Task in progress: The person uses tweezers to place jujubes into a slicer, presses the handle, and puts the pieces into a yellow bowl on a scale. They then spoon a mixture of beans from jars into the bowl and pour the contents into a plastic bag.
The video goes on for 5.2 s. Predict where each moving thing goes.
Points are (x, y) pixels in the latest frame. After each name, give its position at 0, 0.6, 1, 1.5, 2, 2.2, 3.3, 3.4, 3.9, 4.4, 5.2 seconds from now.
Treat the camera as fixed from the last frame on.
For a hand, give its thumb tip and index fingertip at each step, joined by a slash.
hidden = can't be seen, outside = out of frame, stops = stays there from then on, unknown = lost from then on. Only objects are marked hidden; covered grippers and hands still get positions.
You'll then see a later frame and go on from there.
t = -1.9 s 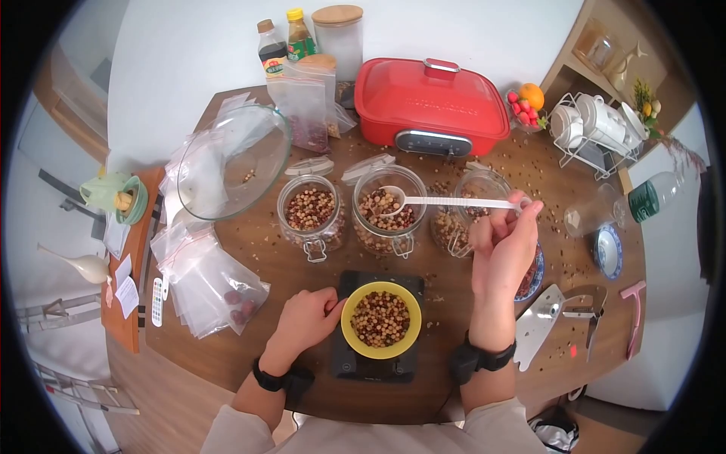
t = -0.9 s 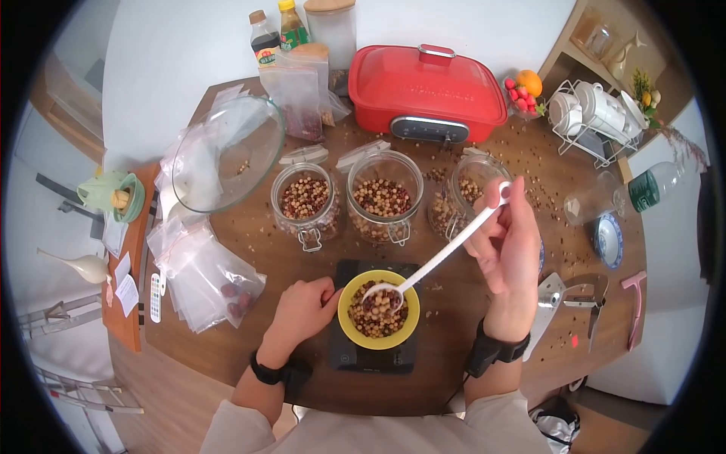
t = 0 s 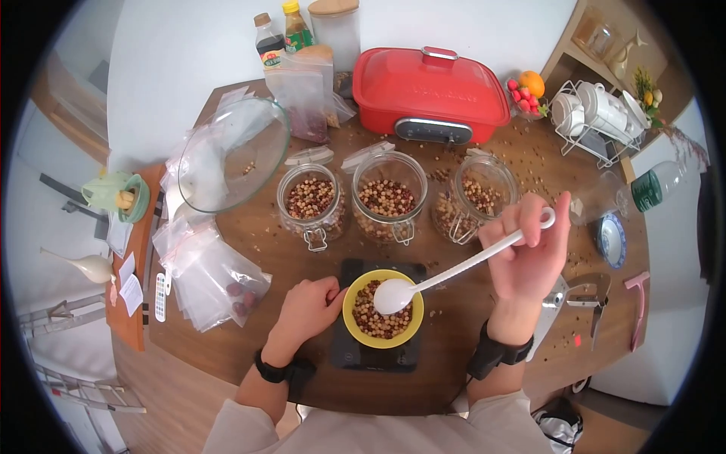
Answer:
white long-handled spoon: (463, 264) (437, 195) (393, 210) stops
yellow bowl: (383, 309) (383, 309) (383, 309) (383, 309) (383, 309) (383, 309) (386, 296) (388, 304) (363, 317) (356, 318) (339, 330)
clear zip bag with jujube pieces: (223, 280) (223, 280) (223, 280) (222, 286) (226, 315) (276, 329) (292, 311) (292, 312) (313, 338) (322, 352) (324, 361)
left hand: (347, 292)/(329, 300) (347, 292)/(328, 301) (298, 269)/(285, 276) (196, 261)/(191, 255) (207, 328)/(197, 325) (250, 344)/(246, 340) (270, 337)/(277, 336) (271, 338)/(277, 337) (294, 360)/(303, 360) (307, 363)/(318, 363) (299, 360)/(320, 359)
right hand: (567, 191)/(535, 244) (524, 189)/(500, 192) (510, 195)/(528, 173) (411, 312)/(409, 285) (384, 288)/(383, 259) (303, 369)/(280, 345) (422, 294)/(428, 304) (422, 296)/(429, 311) (401, 299)/(429, 315) (387, 302)/(427, 316) (354, 326)/(402, 327)

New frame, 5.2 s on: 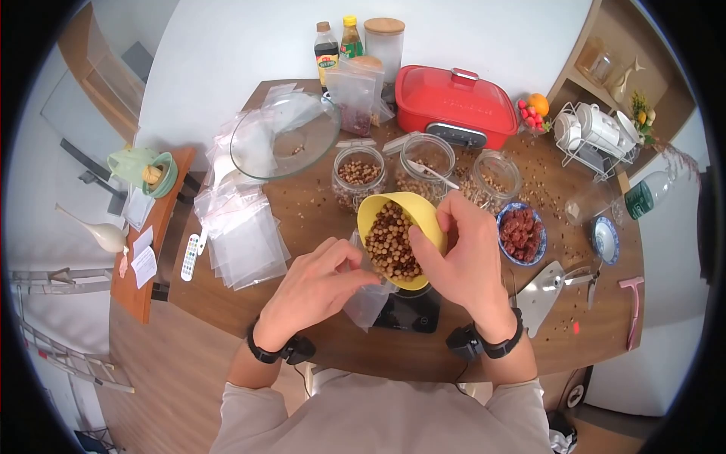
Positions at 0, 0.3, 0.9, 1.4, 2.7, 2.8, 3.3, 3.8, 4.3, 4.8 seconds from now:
white long-handled spoon: (434, 175) (434, 175) (434, 175) (434, 175) (434, 175) (434, 175) (434, 175) (434, 175) (434, 175) (444, 157)
yellow bowl: (402, 239) (401, 238) (397, 238) (392, 236) (429, 286) (421, 293) (405, 277) stops
clear zip bag with jujube pieces: (369, 295) (371, 295) (376, 292) (378, 290) (331, 254) (324, 251) (308, 256) (264, 245) stops
left hand: (352, 286)/(374, 280) (362, 282)/(378, 278) (362, 281)/(377, 276) (364, 281)/(378, 275) (304, 267)/(298, 267) (301, 262)/(293, 265) (287, 243)/(279, 249) (250, 266)/(240, 258) (366, 231)/(356, 234) (380, 239)/(371, 247)
right hand: (415, 233)/(449, 231) (414, 238)/(446, 232) (412, 247)/(445, 237) (408, 252)/(441, 241) (462, 279)/(464, 285) (452, 284)/(454, 295) (435, 273)/(440, 286) (491, 309)/(498, 317) (493, 252)/(507, 229) (450, 163)/(454, 159)

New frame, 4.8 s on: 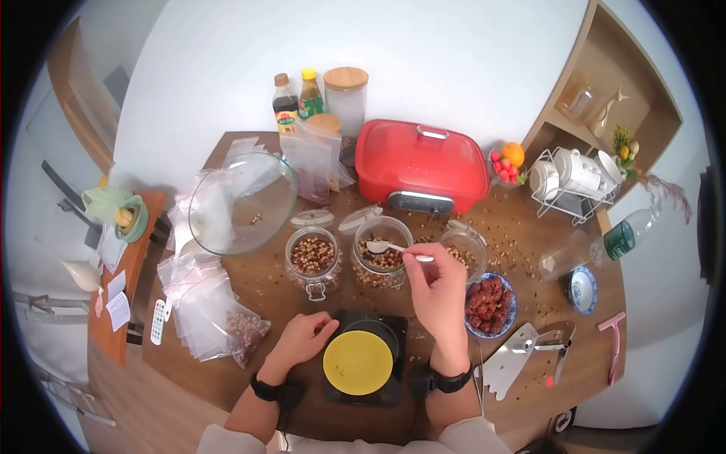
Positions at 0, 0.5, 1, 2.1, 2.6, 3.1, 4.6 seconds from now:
white long-handled spoon: (399, 250) (409, 250) (409, 250) (428, 251) (444, 246) (423, 293) (400, 248)
yellow bowl: (357, 362) (357, 362) (357, 362) (357, 362) (364, 348) (366, 340) (367, 341)
left hand: (336, 324)/(328, 329) (336, 325)/(329, 330) (335, 325)/(328, 331) (332, 326)/(327, 333) (337, 337)/(313, 341) (334, 327)/(326, 340) (338, 329)/(328, 341)
right hand: (404, 260)/(408, 256) (427, 254)/(426, 246) (423, 260)/(418, 253) (475, 235)/(459, 243) (505, 236)/(490, 239) (480, 235)/(463, 249) (420, 248)/(407, 249)

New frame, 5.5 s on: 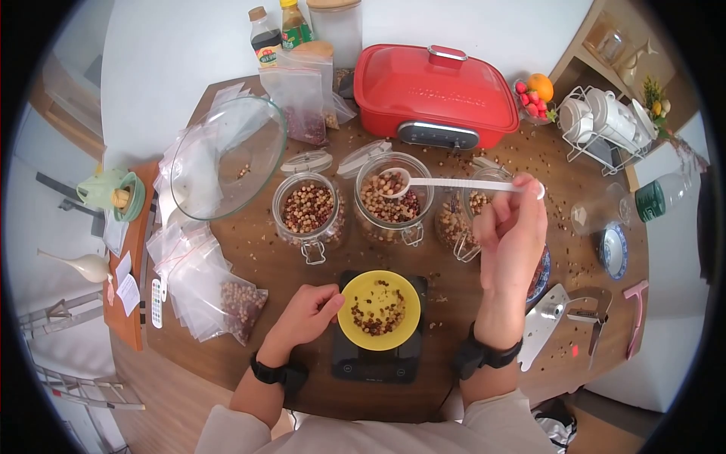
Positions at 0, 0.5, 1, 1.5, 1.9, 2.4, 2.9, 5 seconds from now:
white long-handled spoon: (459, 184) (467, 190) (445, 251) (425, 275) (449, 255) (445, 195) (432, 206) (426, 269)
right hand: (537, 180)/(512, 181) (565, 185)/(540, 184) (529, 182)/(501, 202) (480, 225)/(443, 263) (558, 199)/(507, 223) (492, 192)/(464, 194) (478, 186)/(449, 200) (480, 207)/(449, 245)

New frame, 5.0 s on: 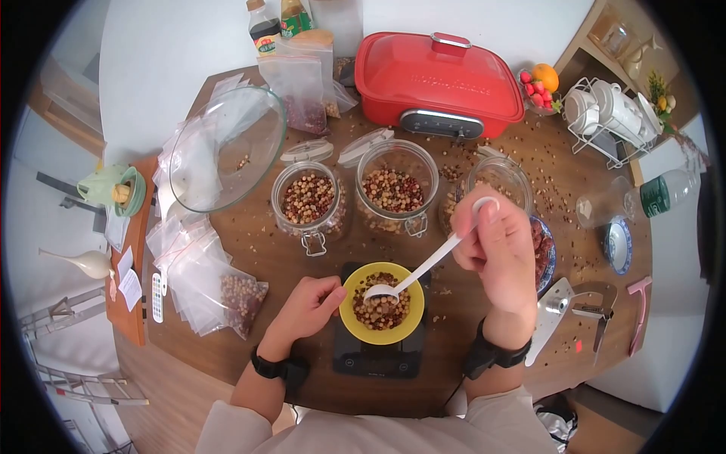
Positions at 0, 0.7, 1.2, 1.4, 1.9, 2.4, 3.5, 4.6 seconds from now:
white long-handled spoon: (431, 261) (427, 254) (415, 197) (443, 163) (359, 200) (438, 182) (481, 198) (361, 216)
small glass clip-top jar of beans: (310, 205) (310, 205) (310, 205) (310, 205) (310, 205) (311, 206) (341, 218) (333, 225)
left hand: (346, 290)/(335, 305) (245, 297)/(295, 275) (312, 271)/(296, 230) (309, 270)/(299, 237) (309, 267)/(293, 242) (318, 244)/(285, 207) (355, 249)/(322, 237) (315, 269)/(304, 279)
right hand: (488, 197)/(455, 236) (531, 188)/(479, 228) (540, 183)/(491, 185) (560, 184)/(524, 169) (476, 178)/(441, 183) (541, 182)/(525, 183) (583, 193)/(558, 194) (401, 203)/(385, 217)

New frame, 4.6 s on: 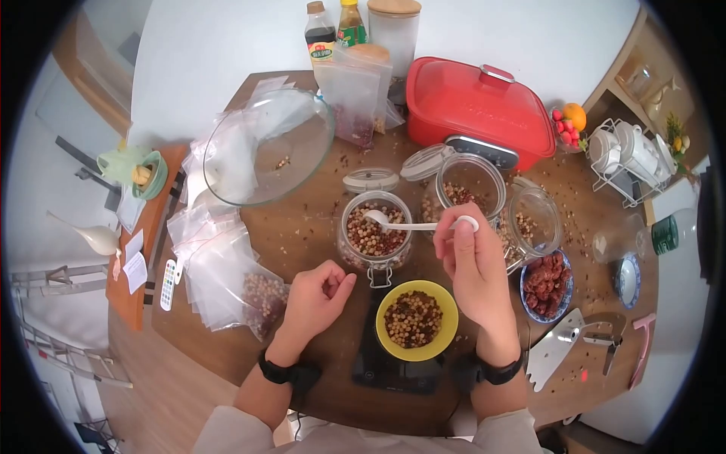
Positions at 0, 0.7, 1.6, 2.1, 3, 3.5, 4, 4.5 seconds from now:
white long-handled spoon: (420, 226) (448, 215) (458, 273) (480, 272) (426, 222) (404, 230) (425, 224) (470, 212)
right hand: (461, 218)/(440, 230) (529, 199)/(502, 204) (521, 201)/(487, 237) (557, 202)/(509, 252) (503, 215)/(461, 228) (450, 219)/(426, 235) (505, 200)/(476, 213) (564, 198)/(539, 204)

